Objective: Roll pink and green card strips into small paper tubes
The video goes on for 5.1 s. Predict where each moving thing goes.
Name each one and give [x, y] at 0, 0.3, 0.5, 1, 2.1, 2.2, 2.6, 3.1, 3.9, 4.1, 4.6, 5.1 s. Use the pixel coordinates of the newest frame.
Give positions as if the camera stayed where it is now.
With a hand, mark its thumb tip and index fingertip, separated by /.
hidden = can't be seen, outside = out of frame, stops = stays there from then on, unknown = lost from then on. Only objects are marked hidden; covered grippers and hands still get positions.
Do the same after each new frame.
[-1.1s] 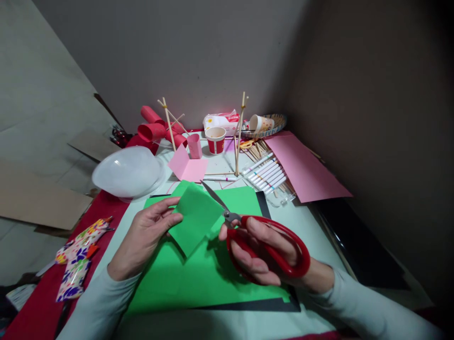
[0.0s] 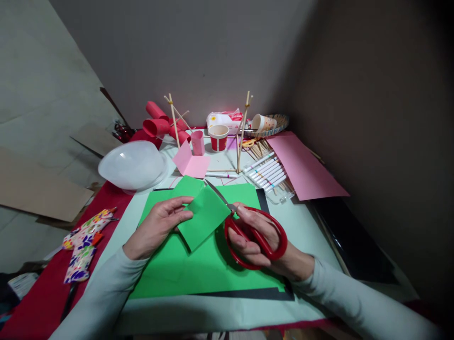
red-handled scissors: [241, 219] [247, 203] [231, 207] [206, 203] stops
small green card piece: [203, 217] [192, 219] [171, 192] [188, 196] [192, 237] [190, 239] [190, 244] [188, 233] [182, 237] [184, 233] [178, 239] [196, 239]
left hand: [198, 213]/[197, 203] [192, 206]/[186, 208] [160, 188]/[157, 191] [174, 185]/[173, 191] [184, 230]/[182, 218] [185, 231]/[184, 217] [178, 229]/[187, 219] [181, 238]/[171, 225] [185, 238]/[173, 240] [180, 235]/[174, 249] [187, 239]/[184, 248] [198, 246]/[193, 232]
right hand: [236, 204]/[239, 241] [236, 205]/[243, 202] [229, 214]/[231, 208] [206, 193]/[208, 180] [197, 228]/[192, 216] [202, 228]/[189, 216] [216, 235]/[186, 236] [218, 236]/[190, 233] [210, 253]/[185, 242] [200, 255]/[185, 220] [191, 256]/[179, 230] [188, 254]/[196, 242]

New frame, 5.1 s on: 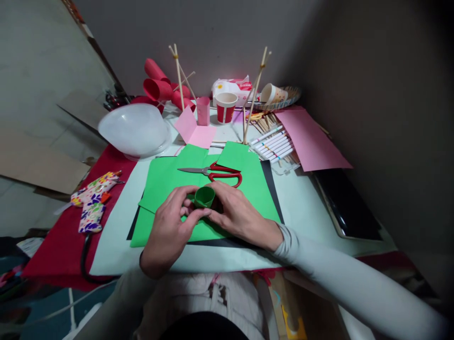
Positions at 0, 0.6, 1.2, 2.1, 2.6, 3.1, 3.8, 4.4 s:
small green card piece: [205, 198] [202, 197] [208, 190] [207, 200] [199, 202] [206, 207] [209, 210] [213, 211]
left hand: [207, 204]/[201, 192] [198, 205]/[201, 204] [195, 202]/[192, 200] [191, 215]/[187, 203] [191, 208]/[184, 208] [194, 213]/[191, 204] [198, 217]/[191, 218] [208, 216]/[202, 224]
right hand: [197, 210]/[204, 202] [203, 215]/[193, 190] [215, 188]/[219, 192] [229, 205]/[227, 207] [220, 217]/[224, 214] [226, 218]/[223, 231] [235, 226]/[223, 232] [246, 225]/[244, 227]

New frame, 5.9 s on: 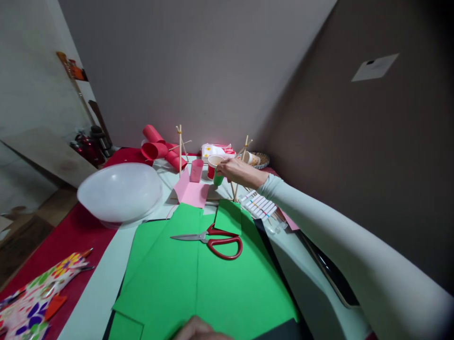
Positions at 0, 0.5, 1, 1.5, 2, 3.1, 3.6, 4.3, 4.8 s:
small green card piece: [219, 177] [216, 179] [216, 245] [193, 318] [183, 300] [223, 329] [304, 257] [300, 263] [302, 282]
small green card piece: [228, 217] [228, 217] [228, 217] [228, 217] [228, 211] [225, 301] [301, 245] [297, 252] [297, 269]
large green card sheet: [216, 283] [216, 283] [216, 283] [216, 283] [216, 283] [216, 283] [216, 283] [238, 280] [225, 280]
right hand: [221, 173]/[222, 179] [216, 175]/[217, 179] [237, 231]/[238, 242] [242, 272]/[230, 249] [230, 215]/[229, 201] [240, 323]/[229, 268] [314, 254]/[303, 237] [309, 263]/[293, 239] [293, 267]/[270, 249]

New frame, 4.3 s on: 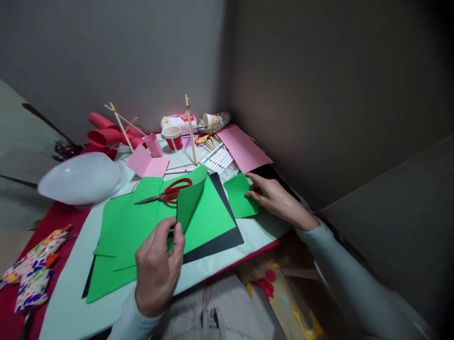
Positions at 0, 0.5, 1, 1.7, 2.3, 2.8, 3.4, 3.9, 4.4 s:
red-handled scissors: [167, 194] [167, 194] [167, 194] [192, 189] [199, 189] stops
small green card piece: [240, 196] [234, 207] hidden hidden hidden hidden hidden hidden hidden
small green card piece: [238, 189] [231, 200] hidden hidden hidden hidden hidden hidden hidden
long green card strip: [138, 230] [138, 230] [138, 230] [141, 223] [164, 222] [156, 230] [151, 225] [157, 222] [123, 217]
large green card sheet: [170, 215] [167, 219] [182, 232] stops
left hand: [180, 225]/[180, 223] [208, 244]/[211, 219] [217, 264]/[216, 244] [139, 252]/[130, 231] [153, 260]/[147, 236] [144, 222]/[143, 215] [122, 213]/[141, 206] [135, 226]/[138, 219] [117, 219]/[124, 216]
right hand: [246, 194]/[239, 180] [224, 198]/[215, 192] [231, 185]/[227, 179] [200, 201]/[201, 191] [151, 195]/[159, 191] [145, 201]/[145, 189] [173, 201]/[148, 206] [179, 203]/[147, 205] [142, 251]/[132, 253]

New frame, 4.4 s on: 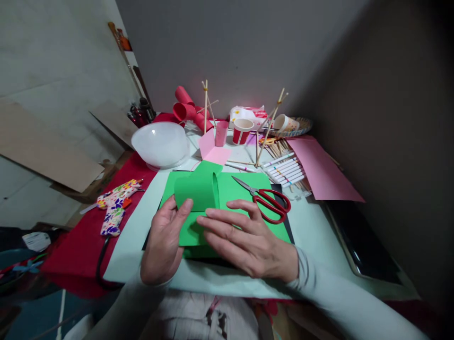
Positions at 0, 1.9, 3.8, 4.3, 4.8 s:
long green card strip: [196, 196] [209, 215] [197, 219] [205, 225] [210, 225]
right hand: [219, 245]/[207, 240] [251, 211]/[236, 200] [222, 218]/[225, 217] [227, 212]/[234, 223] [230, 206]/[225, 213]

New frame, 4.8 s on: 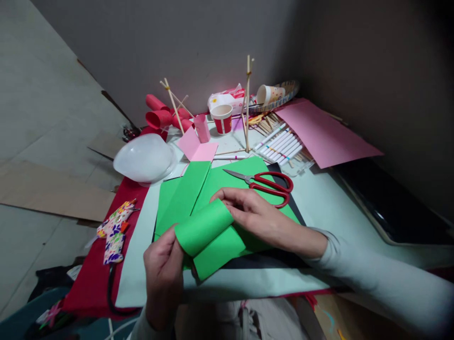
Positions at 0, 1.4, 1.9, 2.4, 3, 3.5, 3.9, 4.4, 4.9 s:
long green card strip: [204, 230] [187, 218] [194, 230] [197, 230] [218, 229] [208, 210] [208, 214] [211, 213] [212, 214]
left hand: [193, 235]/[195, 245] [194, 230]/[191, 243] [191, 236]/[190, 225] [201, 237]/[202, 243] [197, 230]/[211, 221] [216, 222]/[216, 208] [212, 218]/[212, 208] [217, 223]/[214, 207] [191, 224]/[211, 218]
right hand: [216, 205]/[215, 214] [216, 189]/[203, 192] [215, 214]/[211, 218] [208, 228]/[222, 226] [222, 206]/[218, 211] [216, 197]/[201, 185] [215, 231]/[207, 184] [217, 227]/[206, 189] [216, 229]/[207, 190]

